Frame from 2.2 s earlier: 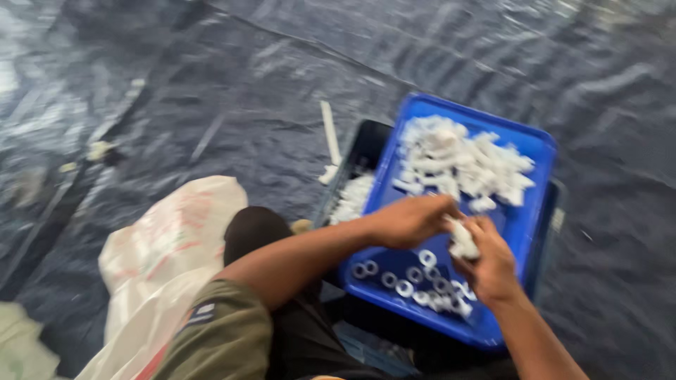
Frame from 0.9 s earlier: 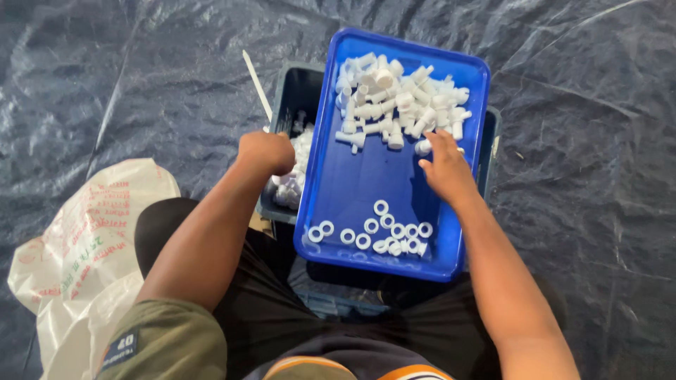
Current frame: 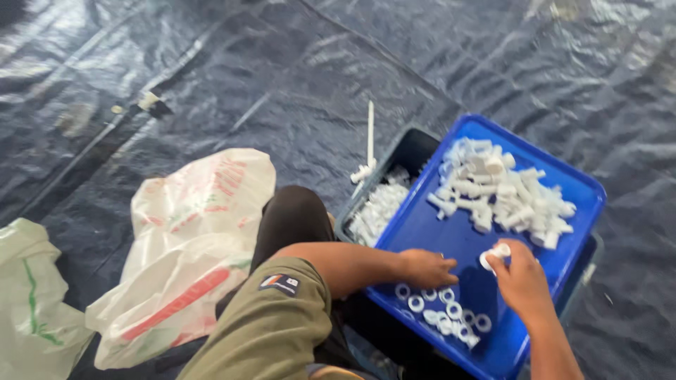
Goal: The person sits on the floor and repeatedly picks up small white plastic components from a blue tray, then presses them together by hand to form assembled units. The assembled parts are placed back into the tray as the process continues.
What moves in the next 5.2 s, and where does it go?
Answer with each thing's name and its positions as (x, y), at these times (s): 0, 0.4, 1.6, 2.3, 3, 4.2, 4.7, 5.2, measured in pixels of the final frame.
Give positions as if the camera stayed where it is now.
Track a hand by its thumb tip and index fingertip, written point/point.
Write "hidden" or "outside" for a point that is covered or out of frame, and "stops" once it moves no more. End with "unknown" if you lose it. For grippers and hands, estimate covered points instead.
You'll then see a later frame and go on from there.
white plastic tap body: (494, 255) (490, 259) (494, 253) (491, 256) (500, 257) (490, 261) (518, 250) (523, 252)
white plastic ring nut: (462, 249) (464, 237) (478, 236) (477, 241) (487, 238) hidden (503, 232) (508, 234)
left hand: (440, 284)/(449, 282) (467, 244)/(471, 241) (479, 230)/(477, 234) (485, 234)/(473, 241) (494, 241)/(490, 233) (487, 237)/(474, 248) (490, 223)/(486, 225) (464, 233)/(489, 241)
right hand: (488, 255)/(499, 245) (480, 260)/(490, 253) (494, 270)/(496, 247) (491, 272)/(495, 248) (505, 265)/(498, 245) (492, 276)/(487, 259) (504, 263)/(508, 244) (501, 262)/(505, 244)

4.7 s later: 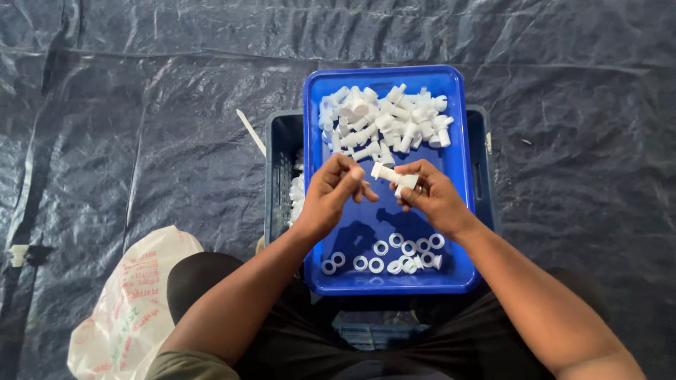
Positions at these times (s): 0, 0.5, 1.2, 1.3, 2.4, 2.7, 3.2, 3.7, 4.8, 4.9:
white plastic tap body: (396, 178) (394, 182) (397, 183) (398, 183) (396, 191) (400, 186) (398, 190) (399, 194) (406, 208) (405, 207)
white plastic ring nut: (377, 170) (375, 172) (372, 177) (359, 163) (376, 188) (379, 181) (380, 184) (384, 187) (390, 199) (391, 200)
left hand: (362, 169)/(363, 170) (348, 191)/(368, 187) (365, 185)/(372, 172) (355, 161)/(361, 151) (379, 202)/(383, 172) (390, 192)/(382, 171) (388, 194)/(385, 174) (384, 184)/(386, 185) (385, 216)/(403, 196) (384, 217)/(399, 189)
right hand: (401, 191)/(396, 172) (398, 192)/(395, 173) (407, 190)/(400, 173) (406, 194)/(401, 176) (419, 184)/(404, 180) (402, 196)/(402, 179) (400, 197)/(405, 182) (395, 206)/(400, 190) (408, 186)/(395, 205) (414, 183)/(393, 200)

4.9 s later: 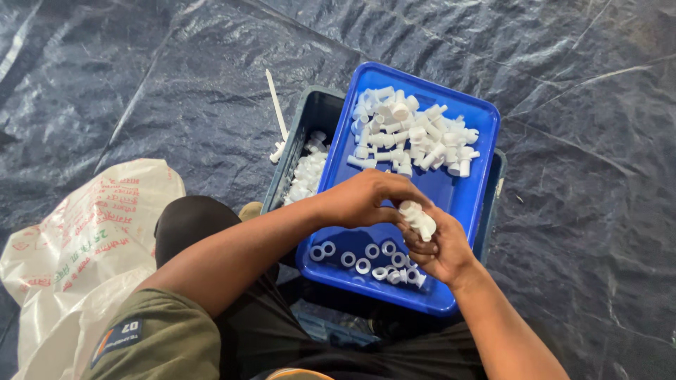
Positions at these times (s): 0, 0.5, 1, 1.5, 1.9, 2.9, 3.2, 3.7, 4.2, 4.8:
white plastic tap body: (420, 221) (408, 200) hidden hidden hidden hidden hidden hidden hidden hidden
white plastic ring nut: (409, 210) (394, 188) hidden hidden hidden hidden hidden hidden hidden hidden
white plastic tap body: (405, 165) (405, 165) (405, 165) (399, 186) (394, 204) (405, 222) (414, 222) (404, 221) stops
white plastic ring nut: (328, 248) (328, 248) (328, 248) hidden hidden (391, 204) (397, 203) (393, 210) (390, 203) (393, 205)
left hand: (401, 224)/(425, 203) (391, 207)/(401, 182) (292, 166)/(293, 158) (351, 233)/(352, 231) (337, 242)/(339, 241) (393, 193)/(396, 196) (397, 203)/(402, 195) (398, 222)/(407, 201) (396, 204)/(397, 196) (400, 198)/(394, 199)
right hand: (431, 201)/(407, 212) (416, 214)/(420, 191) (408, 195)/(405, 166) (404, 209)/(401, 191) (393, 213)/(391, 195) (403, 221)/(407, 201) (409, 215)/(412, 204) (422, 206)/(412, 202) (408, 221)/(426, 201) (411, 223)/(421, 199)

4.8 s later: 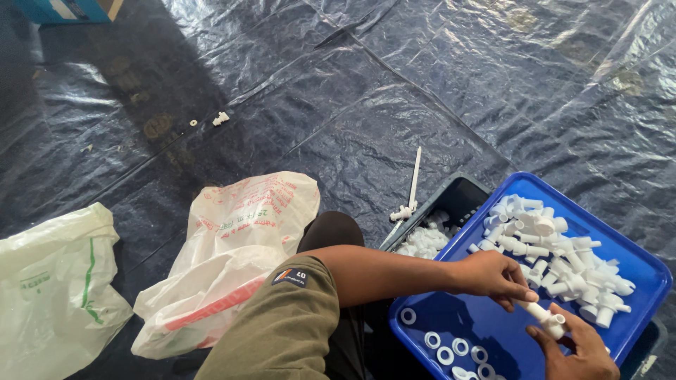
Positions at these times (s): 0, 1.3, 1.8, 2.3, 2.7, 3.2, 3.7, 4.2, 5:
white plastic tap body: (544, 316) (552, 298) (543, 300) (525, 287) (530, 290) (535, 299) (529, 297) (532, 303) (533, 304)
white plastic ring nut: (524, 299) (533, 277) (537, 282) (520, 266) (511, 268) (524, 278) (512, 276) (519, 283) hidden
left hand: (532, 298)/(520, 296) (523, 288)/(530, 273) (526, 290)/(538, 277) (515, 277)/(520, 263) (512, 276)/(513, 264) (527, 289)/(526, 275) (517, 283)/(515, 273) (525, 287)/(519, 277) (530, 282)/(512, 284)
right hand: (532, 331)/(554, 310) (562, 317)/(571, 303) (573, 310)/(554, 308) (559, 295)/(535, 301) (546, 314)/(559, 300) (547, 316)/(544, 308) (534, 313)/(547, 301) (542, 316)/(565, 303) (542, 320)/(546, 309)

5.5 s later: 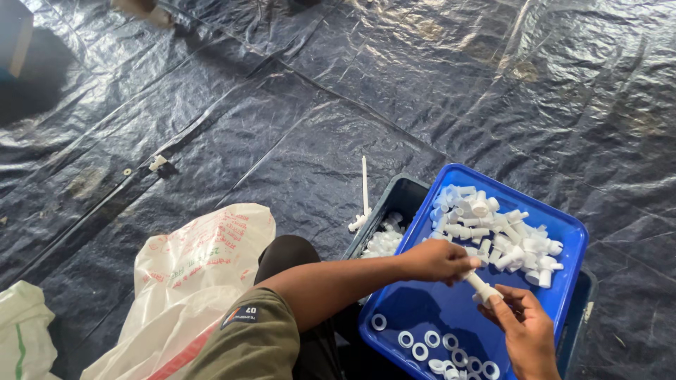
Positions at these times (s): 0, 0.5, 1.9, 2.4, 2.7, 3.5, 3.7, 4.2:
white plastic ring nut: hidden hidden (473, 272) (489, 272) (470, 271) (473, 282) (474, 285) (480, 284)
left hand: (476, 267)/(466, 271) (475, 271)/(468, 273) (471, 285)/(482, 265) (475, 280)/(479, 266) (473, 284)/(483, 268) (477, 289)/(475, 277) (474, 298)/(484, 286) (476, 299)/(489, 279)

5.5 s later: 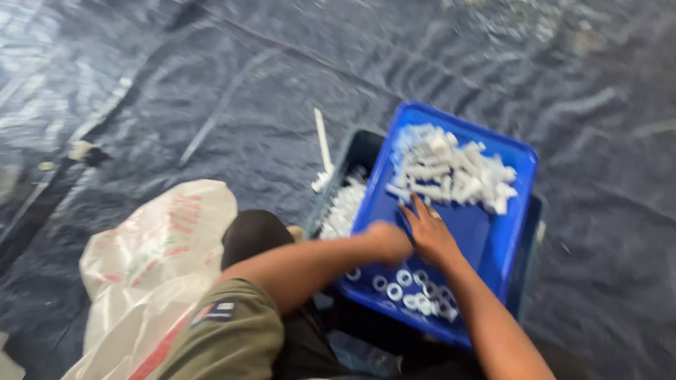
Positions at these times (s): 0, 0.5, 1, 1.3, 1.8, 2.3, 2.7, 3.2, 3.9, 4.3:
white plastic tap body: (400, 193) (417, 224) (435, 228) (454, 229) (465, 269) (470, 317) (452, 253) (450, 236) (447, 240) (453, 251)
white plastic ring nut: (380, 283) (397, 262) (413, 242) (431, 206) (445, 245) (449, 293) hidden hidden hidden hidden
left hand: (384, 263)/(390, 256) (388, 288)/(393, 282) (411, 255)/(412, 236) (437, 215)/(435, 199) (451, 243)/(443, 235) (458, 282)/(449, 269) (444, 223)/(435, 232) (439, 216)/(429, 223) (438, 244)/(442, 229) (439, 224)/(433, 237)
right hand: (418, 232)/(399, 202) (427, 246)/(419, 225) (429, 243)/(432, 227) (447, 239)/(458, 220) (452, 260)/(464, 245) (452, 294)/(460, 281) (443, 249)/(448, 235) (435, 234)/(442, 222) (453, 229)/(445, 232) (440, 248)/(445, 233)

